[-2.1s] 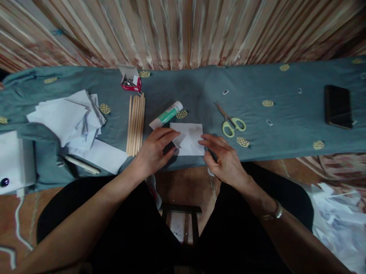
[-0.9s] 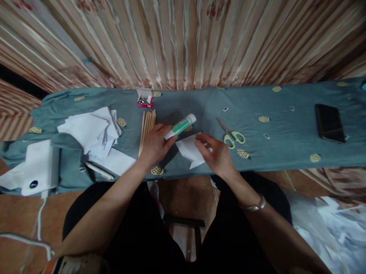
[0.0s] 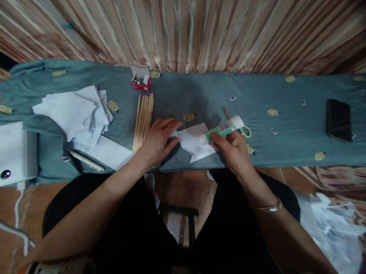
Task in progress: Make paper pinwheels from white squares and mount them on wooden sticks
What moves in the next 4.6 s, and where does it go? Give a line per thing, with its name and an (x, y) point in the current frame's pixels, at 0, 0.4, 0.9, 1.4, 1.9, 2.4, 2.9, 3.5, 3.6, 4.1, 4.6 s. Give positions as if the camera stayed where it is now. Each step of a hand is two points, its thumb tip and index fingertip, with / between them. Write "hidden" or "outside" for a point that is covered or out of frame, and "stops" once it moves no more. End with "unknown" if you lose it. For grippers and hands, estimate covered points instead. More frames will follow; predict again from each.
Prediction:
white paper pinwheel: (196, 142) (193, 142) (190, 142) (192, 141) (198, 152) stops
green and white glue stick: (222, 130) (210, 132) (203, 134) (210, 133) (227, 124) (207, 129) (201, 133) (201, 131) (201, 130) (198, 129) (169, 111)
white glue stick cap: (173, 135) hidden hidden hidden (168, 139) (173, 142) (177, 141) (180, 138) (180, 138) (181, 136) (173, 131)
left hand: (179, 138)/(182, 126) (186, 145)/(188, 139) (187, 146)/(188, 139) (186, 147)/(187, 139) (174, 146)/(176, 125) (184, 147)/(176, 140) (190, 149)/(179, 141) (191, 147)/(179, 139) (191, 146)/(179, 138) (186, 139)/(183, 130) (166, 121)/(160, 122)
right hand: (209, 134)/(213, 134) (197, 141)/(201, 137) (195, 143)/(197, 139) (202, 143)/(206, 139) (221, 125)/(217, 127) (205, 129)/(202, 131) (200, 133)/(199, 136) (198, 130)/(197, 134) (198, 129)/(196, 133) (191, 129)/(192, 131) (211, 143)/(209, 140)

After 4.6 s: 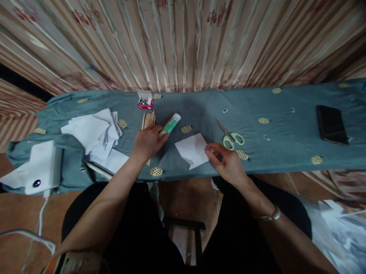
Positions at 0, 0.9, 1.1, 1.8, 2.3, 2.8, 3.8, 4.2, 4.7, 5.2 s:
white glue stick cap: (172, 143) (163, 137) stops
left hand: (167, 134)/(162, 135) (191, 163)/(192, 163) (192, 165)/(194, 164) (192, 161)/(193, 161) (192, 162)/(193, 162) (192, 162)/(196, 159) (194, 169)/(192, 165) (192, 168)/(190, 169) (194, 173)/(198, 168) (195, 173)/(197, 170)
right hand: (207, 151)/(205, 149) (199, 166)/(199, 162) (201, 164)/(200, 166) (206, 162)/(201, 162) (206, 164)/(196, 158) (204, 165)/(193, 158) (208, 164)/(198, 158) (206, 168)/(201, 161) (202, 165)/(200, 167) (201, 165)/(200, 164)

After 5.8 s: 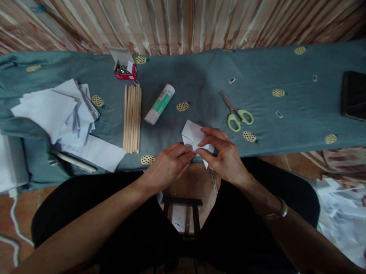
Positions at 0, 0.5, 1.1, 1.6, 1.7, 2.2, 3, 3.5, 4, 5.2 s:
left hand: (192, 160)/(197, 156) (193, 160)/(197, 157) (193, 160)/(194, 159) (185, 147)/(188, 144) (191, 154)/(193, 149) (191, 156)/(191, 154) (192, 161)/(199, 152) (192, 162)/(196, 158) (192, 162)/(195, 157) (191, 159)/(195, 156)
right hand: (198, 150)/(199, 148) (198, 150)/(197, 147) (198, 155)/(188, 150) (213, 145)/(202, 140) (212, 146)/(201, 141) (210, 155)/(199, 145) (201, 149)/(198, 152) (200, 149)/(199, 147) (198, 145)/(196, 148) (196, 144)/(192, 144)

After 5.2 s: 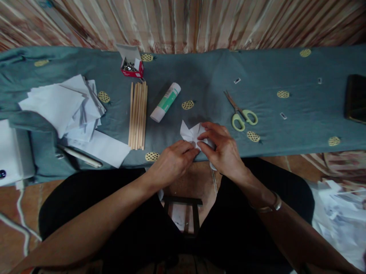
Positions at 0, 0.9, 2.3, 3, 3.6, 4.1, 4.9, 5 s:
right hand: (201, 142)/(196, 142) (214, 145)/(200, 137) (205, 146)/(203, 147) (205, 145)/(203, 147) (205, 146)/(200, 143) (204, 153)/(193, 144) (201, 151)/(190, 141) (200, 151)/(189, 141)

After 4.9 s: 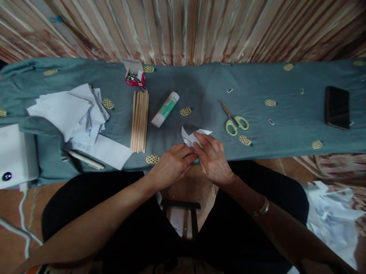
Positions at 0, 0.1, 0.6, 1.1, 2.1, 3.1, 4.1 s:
white paper pinwheel: (192, 138) (192, 138) (196, 140) (193, 139) (176, 130) (162, 117) (128, 131)
left hand: (193, 163)/(196, 159) (192, 162)/(196, 159) (192, 160)/(199, 155) (179, 137)/(178, 120) (182, 133)/(176, 132) (167, 119)/(164, 119) (129, 131)/(137, 131)
right hand: (198, 153)/(187, 144) (197, 154)/(186, 144) (206, 146)/(205, 130) (204, 138)/(207, 126) (182, 134)/(186, 114) (186, 113)/(186, 107) (177, 127)/(176, 124)

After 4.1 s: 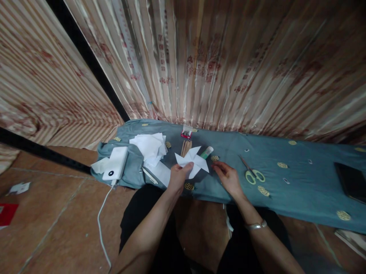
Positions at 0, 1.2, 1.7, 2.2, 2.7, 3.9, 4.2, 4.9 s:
white paper pinwheel: (192, 161) (197, 156) (189, 152) (187, 151) (190, 152) (201, 161) (203, 163) (208, 165)
small metal thumbtack: hidden hidden hidden hidden (211, 158) (218, 178) (223, 178) (225, 179)
left hand: (196, 161)/(193, 162) (200, 156)/(198, 156) (192, 151)/(192, 152) (191, 150)/(191, 151) (194, 152)/(192, 152) (206, 164)/(202, 162) (208, 165)/(203, 165) (213, 168)/(208, 166)
right hand: (213, 166)/(211, 164) (208, 151)/(205, 149) (186, 133)/(186, 133) (187, 133)/(185, 134) (211, 162)/(211, 164) (219, 179)/(217, 180) (224, 180)/(221, 178) (228, 177)/(225, 178)

